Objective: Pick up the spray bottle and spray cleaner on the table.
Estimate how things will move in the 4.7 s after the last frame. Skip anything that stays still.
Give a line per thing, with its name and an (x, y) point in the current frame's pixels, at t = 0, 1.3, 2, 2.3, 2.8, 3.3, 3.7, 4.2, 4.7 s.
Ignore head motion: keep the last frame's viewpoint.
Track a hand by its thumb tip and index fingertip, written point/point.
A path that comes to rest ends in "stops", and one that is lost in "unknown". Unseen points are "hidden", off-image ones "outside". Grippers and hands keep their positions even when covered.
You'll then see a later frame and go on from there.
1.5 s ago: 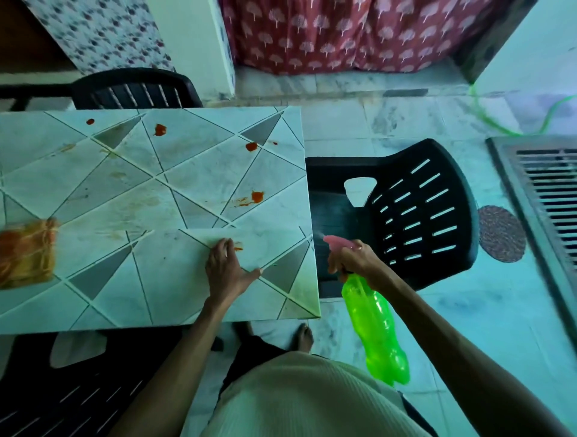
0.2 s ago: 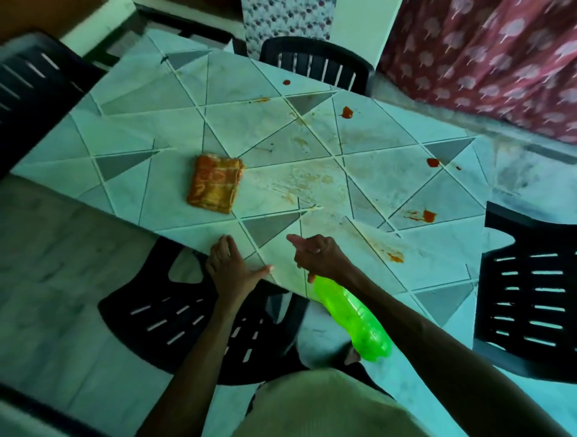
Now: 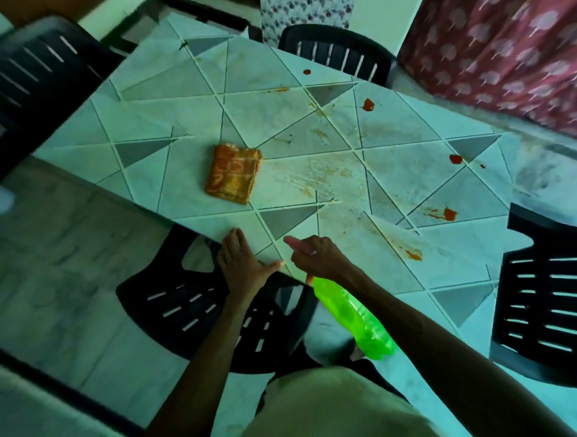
green spray bottle with pink nozzle: (347, 308) outside outside outside outside (434, 424) (398, 349) (298, 223) (193, 112)
left hand: (285, 265)/(239, 235) (403, 323)/(385, 262) (410, 338)/(396, 268) (397, 338)/(395, 271) (379, 334)/(374, 270) (340, 309)/(343, 258) (322, 267)/(321, 253) (240, 225)/(242, 220) (179, 173)/(165, 153)
right hand: (300, 255)/(286, 249) (499, 371)/(480, 361) (534, 369)/(516, 351) (517, 393)/(490, 373) (474, 387)/(465, 391) (415, 348)/(408, 347) (398, 301)/(392, 263) (284, 161)/(280, 153) (161, 49)/(169, 33)

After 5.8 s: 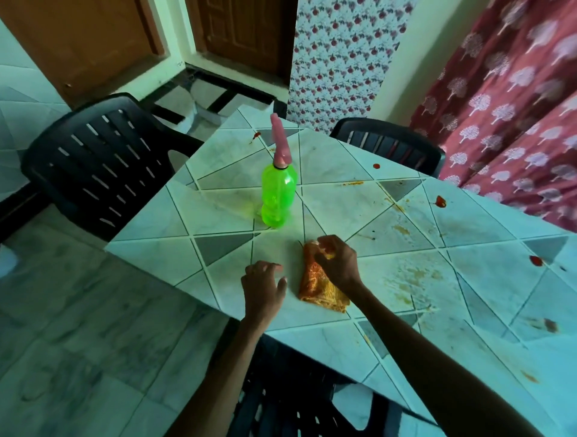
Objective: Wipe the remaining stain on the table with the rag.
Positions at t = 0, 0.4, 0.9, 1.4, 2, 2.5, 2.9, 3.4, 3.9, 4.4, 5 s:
orange-yellow rag: (323, 279) (326, 275) (405, 316) outside outside outside (555, 311) outside outside outside outside
left hand: (283, 279)/(280, 269) (318, 278)/(305, 280) (423, 308)/(405, 294) outside outside outside outside outside/(567, 275) outside outside/(558, 237) (524, 248)/(503, 225)
right hand: (312, 254)/(317, 245) (343, 277)/(351, 262) (426, 338)/(435, 306) outside outside outside outside outside outside outside outside

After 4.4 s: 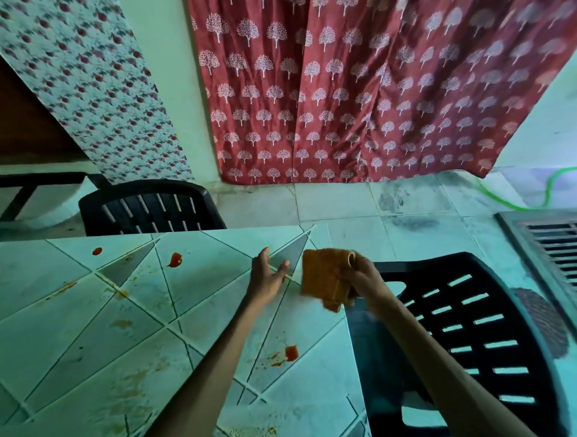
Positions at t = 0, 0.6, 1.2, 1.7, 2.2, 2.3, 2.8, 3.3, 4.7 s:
orange-yellow rag: (326, 277) (312, 243) (276, 241) (306, 237) (309, 236) (311, 250) (291, 245) (291, 241) (295, 299)
left hand: (289, 263)/(270, 252) (255, 274)/(241, 253) (253, 275)/(243, 252) (254, 275)/(243, 253) (253, 275)/(242, 252) (253, 276)/(242, 253) (253, 276)/(242, 255) (253, 277)/(242, 255) (234, 282)/(233, 262)
right hand: (337, 273)/(333, 261) (296, 244)/(303, 226) (261, 245)/(258, 227) (289, 240)/(293, 220) (292, 236)/(299, 216) (294, 253)/(299, 232) (274, 244)/(282, 223) (274, 241)/(281, 221) (281, 313)/(278, 284)

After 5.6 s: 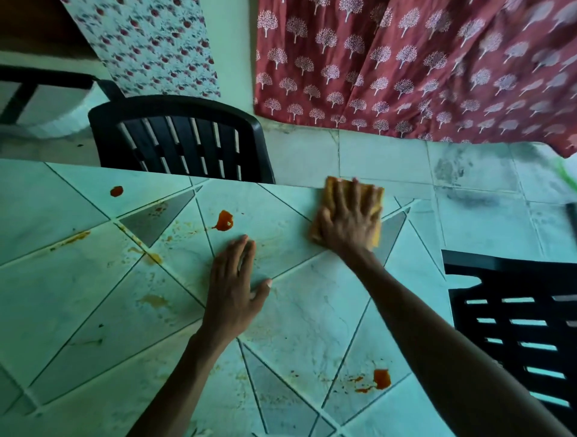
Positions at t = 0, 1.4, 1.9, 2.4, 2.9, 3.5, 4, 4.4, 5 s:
orange-yellow rag: (349, 213) (299, 252) (277, 218) (295, 210) (308, 237) (284, 245) (251, 283) (203, 228) (179, 228)
left hand: (267, 281)/(251, 243) (247, 279)/(242, 240) (229, 284)/(213, 249) (228, 286)/(212, 250) (227, 285)/(212, 249) (158, 290)/(129, 254) (160, 289)/(130, 254) (160, 289)/(131, 255) (151, 291)/(131, 256)
right hand: (324, 210)/(338, 183) (277, 264)/(279, 227) (252, 223)/(263, 190) (271, 211)/(288, 182) (288, 242)/(291, 209) (267, 252)/(271, 218) (243, 301)/(228, 264) (177, 240)/(185, 201) (156, 240)/(160, 204)

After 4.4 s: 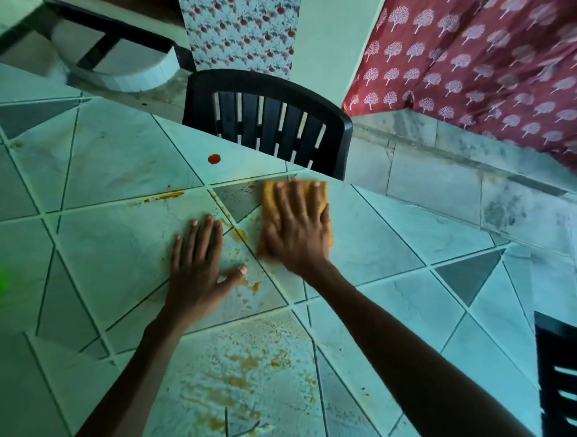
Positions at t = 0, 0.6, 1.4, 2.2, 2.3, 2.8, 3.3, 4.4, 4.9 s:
orange-yellow rag: (296, 216) (272, 211) (271, 245) (251, 186) (232, 207) (272, 238) (348, 265) (454, 297) (422, 367)
left hand: (243, 267)/(219, 225) (237, 267)/(219, 226) (199, 274)/(178, 235) (198, 272)/(174, 234) (198, 274)/(171, 233) (198, 289)/(170, 230) (242, 294)/(246, 258) (312, 310)/(306, 270) (311, 314)/(308, 273)
right hand: (269, 223)/(284, 185) (249, 217)/(260, 182) (271, 260)/(253, 225) (222, 188)/(230, 155) (208, 214)/(207, 178) (244, 245)/(249, 207) (324, 265)/(336, 231) (433, 287)/(451, 262) (404, 379)/(407, 335)

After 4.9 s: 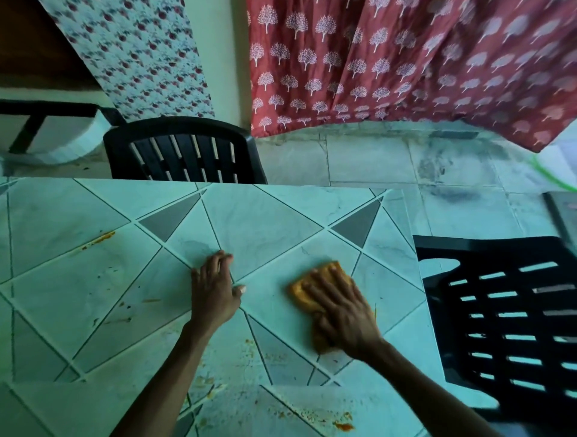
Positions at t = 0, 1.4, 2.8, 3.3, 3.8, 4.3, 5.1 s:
orange-yellow rag: (327, 302) (369, 257) (407, 284) (409, 351) (393, 380) (326, 335) (327, 339)
left hand: (241, 294)/(230, 263) (307, 297)/(317, 260) (319, 294)/(319, 257) (320, 296)/(319, 259) (294, 314)/(285, 279) (265, 329)/(251, 294) (235, 324)/(221, 294)
right hand: (318, 316)/(310, 283) (355, 260)/(355, 233) (391, 286)/(398, 259) (395, 359)/(391, 322) (375, 393)/(372, 351) (311, 350)/(310, 312) (319, 356)/(307, 322)

